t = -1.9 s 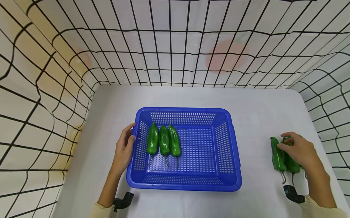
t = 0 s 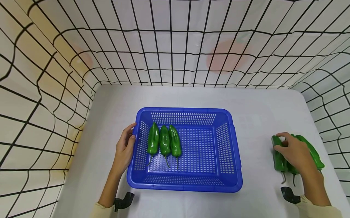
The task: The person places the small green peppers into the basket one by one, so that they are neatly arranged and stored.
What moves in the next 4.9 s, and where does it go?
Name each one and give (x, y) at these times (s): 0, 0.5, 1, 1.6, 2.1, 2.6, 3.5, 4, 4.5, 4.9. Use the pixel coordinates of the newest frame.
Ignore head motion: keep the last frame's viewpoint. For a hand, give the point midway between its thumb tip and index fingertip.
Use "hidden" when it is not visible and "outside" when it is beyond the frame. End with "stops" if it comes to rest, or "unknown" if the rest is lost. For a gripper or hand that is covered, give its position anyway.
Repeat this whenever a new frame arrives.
small green pepper: (279, 154) (276, 150) (269, 144) (262, 136) (251, 129) (233, 126) (200, 134) (189, 138) (186, 139) (183, 140)
right hand: (278, 141) (277, 137) (271, 131) (264, 122) (255, 115) (236, 112) (201, 121) (190, 126) (185, 127) (183, 128)

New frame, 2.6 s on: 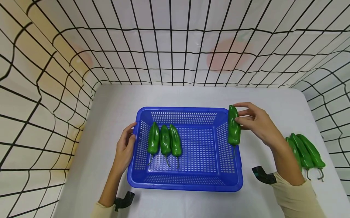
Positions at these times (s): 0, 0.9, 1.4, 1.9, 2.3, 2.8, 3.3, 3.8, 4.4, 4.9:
small green pepper: (234, 125) (201, 134) (190, 138) (186, 139) (183, 139) (185, 142) stops
right hand: (236, 111) (202, 121) (190, 125) (186, 127) (183, 127) (184, 128) (185, 129) (200, 116) (243, 113) (287, 125)

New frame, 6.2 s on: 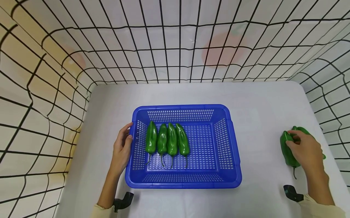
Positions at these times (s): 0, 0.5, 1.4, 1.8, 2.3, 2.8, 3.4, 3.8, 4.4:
plump green pepper: (289, 149) (287, 150) (282, 148) (279, 142) (271, 134) (255, 124) (231, 119) (219, 123) (203, 131)
right hand: (290, 137) (288, 136) (283, 134) (280, 128) (274, 119) (257, 108) (232, 103) (219, 108) (200, 117)

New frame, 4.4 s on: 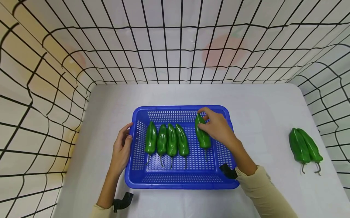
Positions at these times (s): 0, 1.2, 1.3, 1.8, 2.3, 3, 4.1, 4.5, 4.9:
plump green pepper: (202, 131) (193, 138) stops
right hand: (200, 118) (189, 126) (188, 126) (186, 127) (189, 124) (229, 111) (303, 133) (301, 134) (300, 134)

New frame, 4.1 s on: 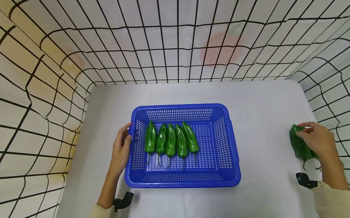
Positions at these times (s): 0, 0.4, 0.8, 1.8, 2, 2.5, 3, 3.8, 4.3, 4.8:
wide green pepper: (299, 144) (298, 144) (296, 143) (291, 137) (286, 133) (271, 126) (251, 122) (222, 120) (208, 126) (204, 132)
right hand: (302, 129) (301, 130) (299, 131) (293, 123) (289, 120) (272, 112) (251, 107) (220, 106) (206, 112) (200, 119)

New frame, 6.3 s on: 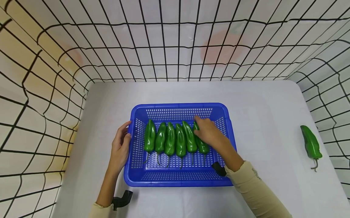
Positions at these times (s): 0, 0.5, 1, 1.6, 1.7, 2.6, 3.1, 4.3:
slim green pepper: (311, 142) (311, 142) (311, 142) (311, 142) (311, 142) (311, 142) (306, 144) (303, 139)
right hand: (197, 125) (204, 119) (225, 112) (264, 116) (272, 117) (311, 129) (311, 136) (310, 131)

